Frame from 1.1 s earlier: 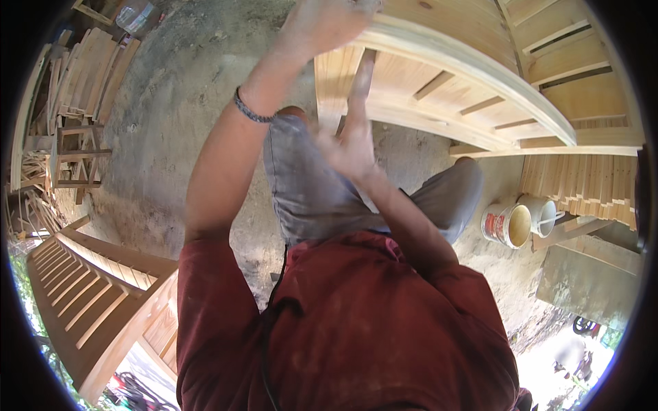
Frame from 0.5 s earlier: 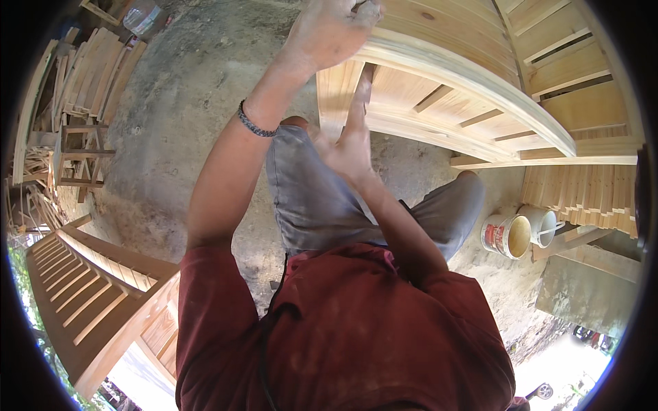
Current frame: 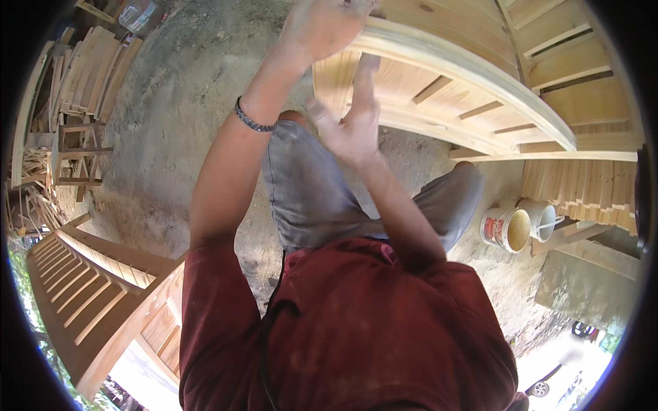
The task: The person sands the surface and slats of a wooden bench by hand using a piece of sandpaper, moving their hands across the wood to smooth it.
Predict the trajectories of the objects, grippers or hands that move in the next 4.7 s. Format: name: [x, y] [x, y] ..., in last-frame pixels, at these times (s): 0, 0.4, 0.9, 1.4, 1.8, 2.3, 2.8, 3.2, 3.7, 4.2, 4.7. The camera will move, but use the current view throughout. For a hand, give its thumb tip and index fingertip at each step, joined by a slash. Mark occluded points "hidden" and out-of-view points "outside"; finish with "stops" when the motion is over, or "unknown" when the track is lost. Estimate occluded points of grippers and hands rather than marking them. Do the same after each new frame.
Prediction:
grey-brown sandpaper piece: [368, 64] [366, 73] [367, 63] [363, 58] [368, 67] [367, 60] [362, 68] [362, 67] [356, 73] stops
left hand: outside/[374, 1] outside/[371, 0] outside outside/[369, 1] outside outside outside [369, 3]/[367, 1] [330, 23]/[338, 19] [314, 40]/[324, 45] [336, 42]/[340, 28]
right hand: [312, 104]/[361, 55] [320, 108]/[371, 67] [310, 104]/[363, 51] [314, 99]/[351, 55] [306, 102]/[362, 57] [311, 92]/[358, 46] [353, 95]/[356, 79] [345, 116]/[354, 85] [353, 137]/[360, 101] [366, 142]/[380, 113] [379, 106]/[436, 85]

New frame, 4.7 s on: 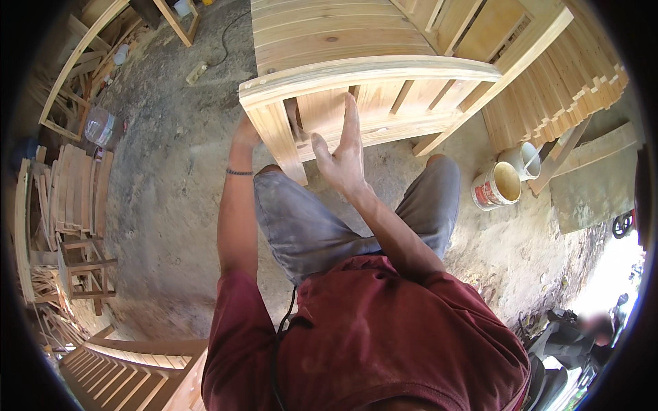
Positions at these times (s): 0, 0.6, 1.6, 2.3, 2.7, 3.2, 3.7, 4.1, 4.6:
grey-brown sandpaper piece: [294, 118] [258, 68] [277, 92] stops
left hand: [269, 103]/[268, 90] [236, 32]/[257, 45] [281, 50]/[269, 57] [282, 52]/[271, 56] [284, 50]/[274, 54] [284, 49]/[272, 55] stops
right hand: [318, 137]/[352, 98] [317, 128]/[344, 100] [461, 97]/[475, 93] [475, 86]/[471, 82] [445, 95]/[473, 89] [435, 90]/[473, 85] [441, 88]/[476, 83] [448, 107]/[463, 99] [419, 101]/[430, 90]

